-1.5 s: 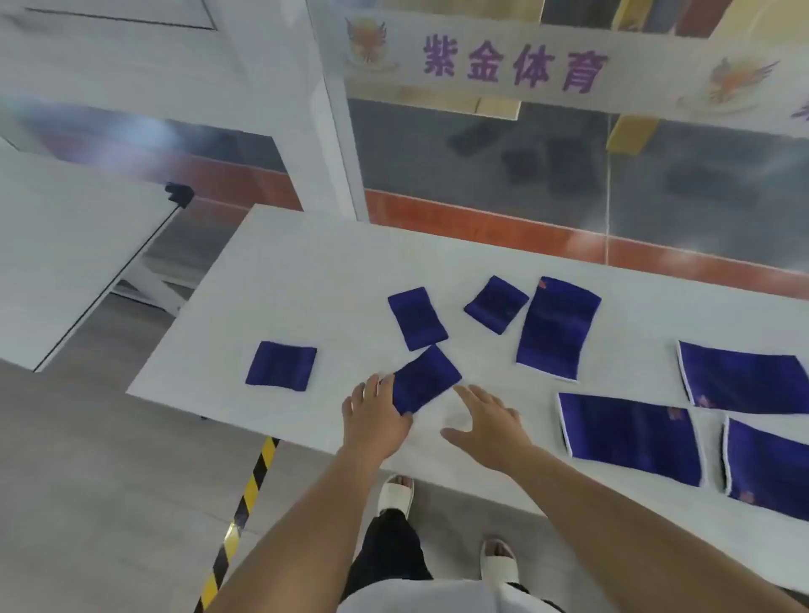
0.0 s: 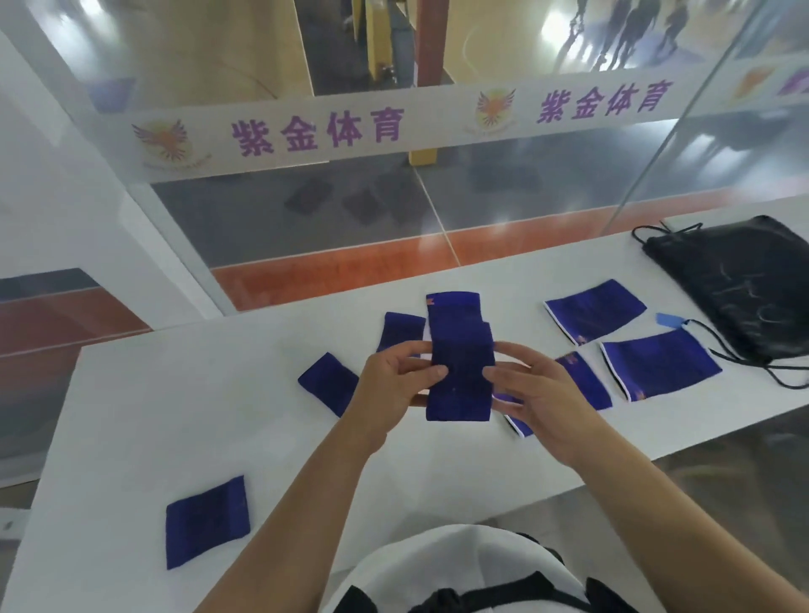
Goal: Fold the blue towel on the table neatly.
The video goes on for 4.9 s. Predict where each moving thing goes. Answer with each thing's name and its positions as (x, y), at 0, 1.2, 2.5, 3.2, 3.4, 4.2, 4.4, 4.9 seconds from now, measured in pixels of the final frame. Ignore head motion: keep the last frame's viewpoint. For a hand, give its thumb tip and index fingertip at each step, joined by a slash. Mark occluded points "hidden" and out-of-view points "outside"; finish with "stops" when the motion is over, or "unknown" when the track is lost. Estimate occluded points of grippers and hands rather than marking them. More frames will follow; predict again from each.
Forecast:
small blue cloth band: (460, 372) (575, 443) (448, 473) stops
small blue cloth band: (207, 521) (207, 521) (207, 521) (207, 521) (212, 513) (264, 420) (348, 395) (431, 384)
left hand: (443, 368)/(443, 347) (555, 426)/(547, 405) (439, 482)/(430, 454) (329, 463)/(307, 444) (220, 505)/(180, 515) (265, 430)/(259, 413) (322, 388)/(320, 366) (416, 398)/(397, 347)
right hand: (484, 373)/(483, 344) (571, 426)/(562, 421) (476, 491)/(459, 469) (414, 464)/(407, 450) (368, 486)/(360, 460) (359, 449)/(355, 410) (372, 405)/(370, 366) (445, 383)/(434, 378)

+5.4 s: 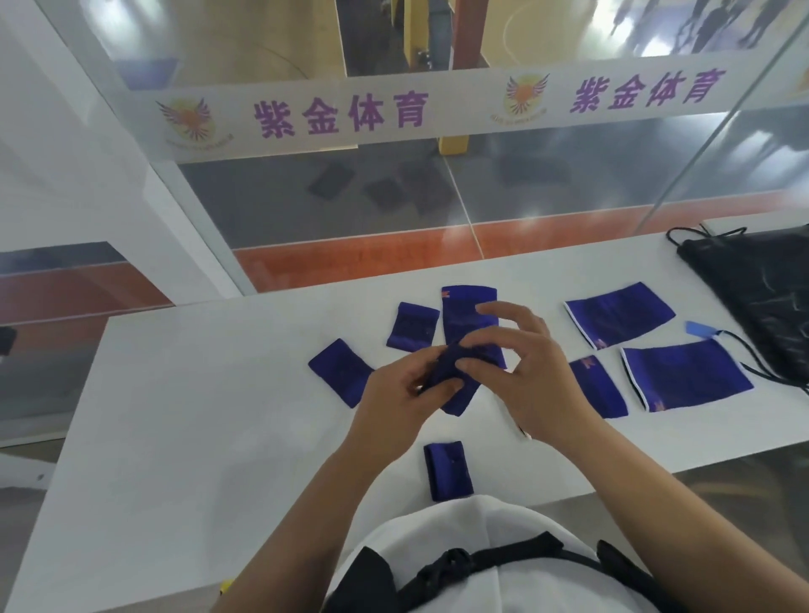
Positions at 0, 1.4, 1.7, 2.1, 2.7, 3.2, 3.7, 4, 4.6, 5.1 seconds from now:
small blue cloth band: (463, 373) (475, 466) (474, 489) (449, 467) stops
small blue cloth band: (343, 372) (343, 372) (343, 372) (343, 372) (343, 372) (343, 372) (348, 371) (349, 370) (386, 347) (507, 344)
left hand: (451, 374)/(455, 350) (480, 494)/(466, 482) (478, 498)/(455, 481) (442, 475)/(438, 453) (442, 465)/(428, 431) (446, 470)/(430, 431) (341, 379)/(315, 357) (335, 374)/(316, 354) (378, 344)/(382, 329) (485, 316)/(482, 296)
right hand: (462, 359)/(459, 344) (493, 463)/(491, 457) (485, 484)/(488, 469) (459, 465)/(466, 453) (466, 476)/(456, 445) (464, 480)/(455, 451) (463, 440)/(469, 401) (477, 464)/(486, 430) (473, 375)/(480, 347) (537, 344)/(528, 339)

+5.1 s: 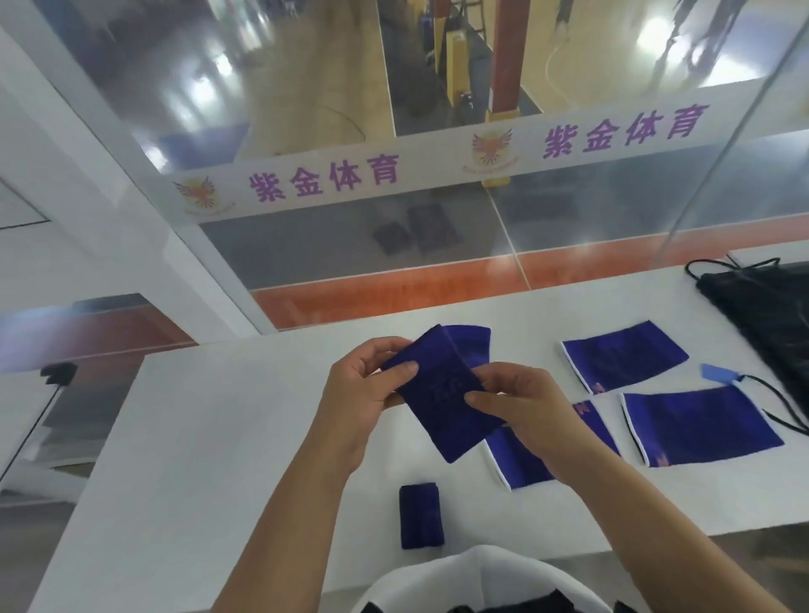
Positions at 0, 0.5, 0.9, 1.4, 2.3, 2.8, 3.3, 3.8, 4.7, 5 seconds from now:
small blue cloth band: (444, 392) (526, 404) (559, 385) (592, 453) (477, 454) (424, 543) (417, 518) stops
left hand: (414, 365)/(413, 346) (504, 413)/(493, 382) (515, 391)/(528, 356) (513, 425)/(571, 431) (473, 482)/(457, 441) (412, 523)/(418, 496) (402, 513)/(398, 494) (405, 512)/(410, 486) (395, 440)/(391, 414) (406, 374)/(383, 365)
right hand: (471, 393)/(460, 388) (544, 386)/(540, 379) (604, 376)/(589, 365) (639, 452)/(623, 420) (491, 460)/(492, 442) (442, 532)/(434, 528) (438, 513)/(427, 504) (433, 507)/(428, 498) (431, 503)/(434, 468) (476, 525)/(486, 500)

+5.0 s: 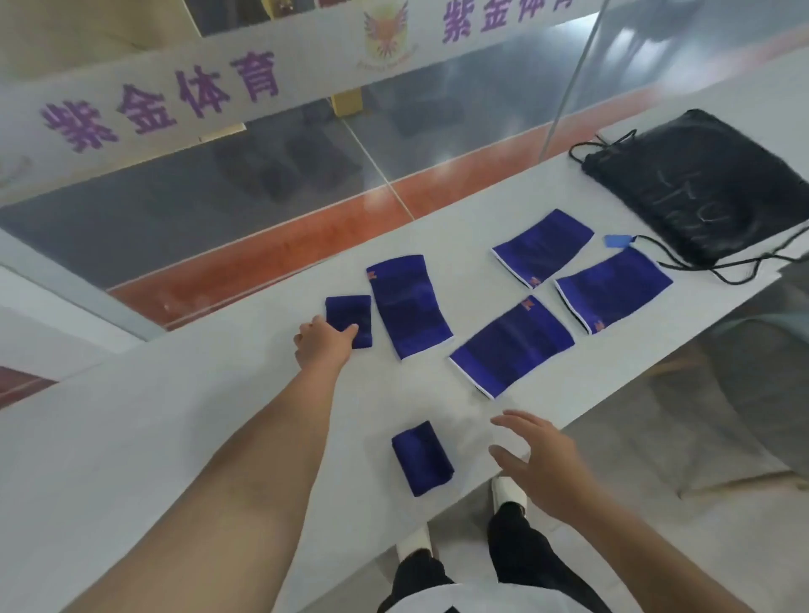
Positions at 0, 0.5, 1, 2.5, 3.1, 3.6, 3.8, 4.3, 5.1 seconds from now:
small blue cloth band: (350, 320) (356, 328) (408, 369) (419, 406) (454, 446) (426, 456) stops
left hand: (355, 327)/(325, 327) (344, 332)/(339, 325) (373, 378)/(383, 350) (405, 406)/(407, 386) (440, 451)/(433, 422) (417, 473)/(412, 441) (414, 469)/(405, 436) (417, 459)/(397, 422) (432, 459)/(403, 416)
right hand: (490, 444)/(486, 417) (492, 449)/(488, 435) (449, 373)/(436, 361) (435, 425)/(429, 389) (467, 455)/(458, 425) (442, 452)/(442, 442) (436, 450)/(435, 441) (439, 458)/(420, 435) (440, 463)/(421, 428)

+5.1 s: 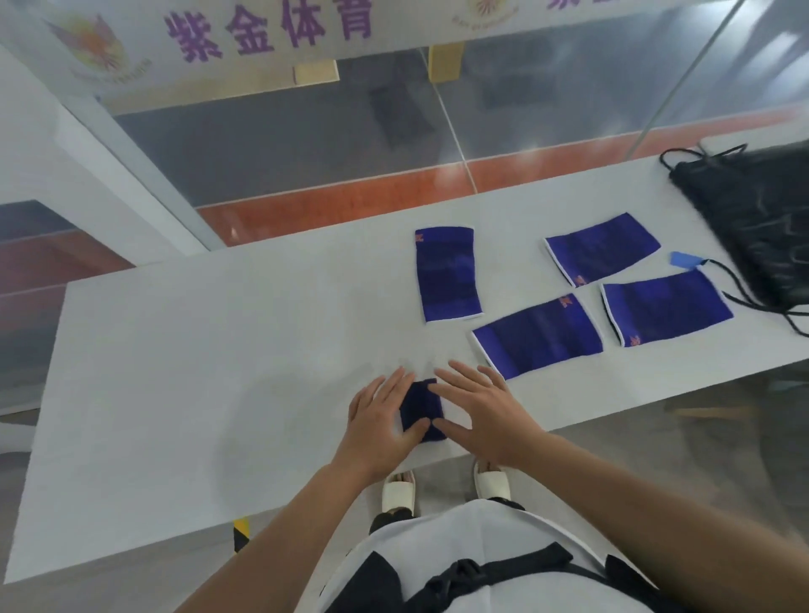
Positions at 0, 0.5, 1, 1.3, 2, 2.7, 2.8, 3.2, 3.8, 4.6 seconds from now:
large blue cloth sleeve with white trim: (447, 273) (447, 273) (447, 273) (450, 267) (460, 273) (558, 261) (560, 262) (592, 250) (493, 304) (408, 328)
left hand: (428, 412)/(413, 369) (463, 368)/(463, 326) (490, 323)/(478, 292) (467, 275)/(442, 262) (453, 268)/(436, 257) (552, 241)/(550, 220) (562, 244)/(559, 223) (588, 254)/(568, 208) (463, 318)/(457, 296) (384, 338)/(382, 312)
right hand: (435, 418)/(427, 384) (541, 410)/(552, 391) (588, 353)/(586, 335) (589, 341)/(578, 321) (599, 326)/(585, 315) (572, 258)/(562, 219) (573, 254)/(561, 249) (617, 226)/(603, 241) (509, 284)/(496, 293) (437, 329)/(428, 319)

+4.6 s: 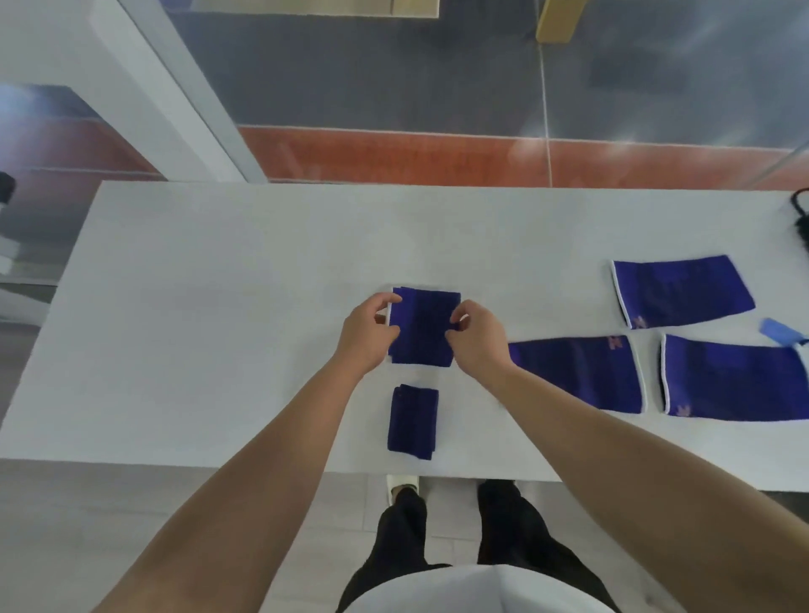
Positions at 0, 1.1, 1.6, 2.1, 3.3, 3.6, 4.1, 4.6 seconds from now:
large blue cloth sleeve with white trim: (423, 326) (454, 338) stops
large blue cloth sleeve with white trim: (578, 373) (580, 376) (563, 393) (592, 381) (636, 352) (639, 342) (561, 402) (522, 376)
left hand: (395, 328)/(401, 298) (548, 373)/(534, 331) (569, 376)/(552, 368) (602, 346)/(604, 323) (595, 272)/(610, 279) (598, 298)/(604, 286) (555, 379)/(546, 370) (506, 359)/(498, 347)
right hand: (456, 335)/(449, 321) (586, 415)/(585, 381) (594, 407)/(580, 393) (632, 370)/(613, 358) (719, 320)/(700, 306) (753, 305)/(720, 256) (607, 397)/(603, 375) (567, 383)/(561, 359)

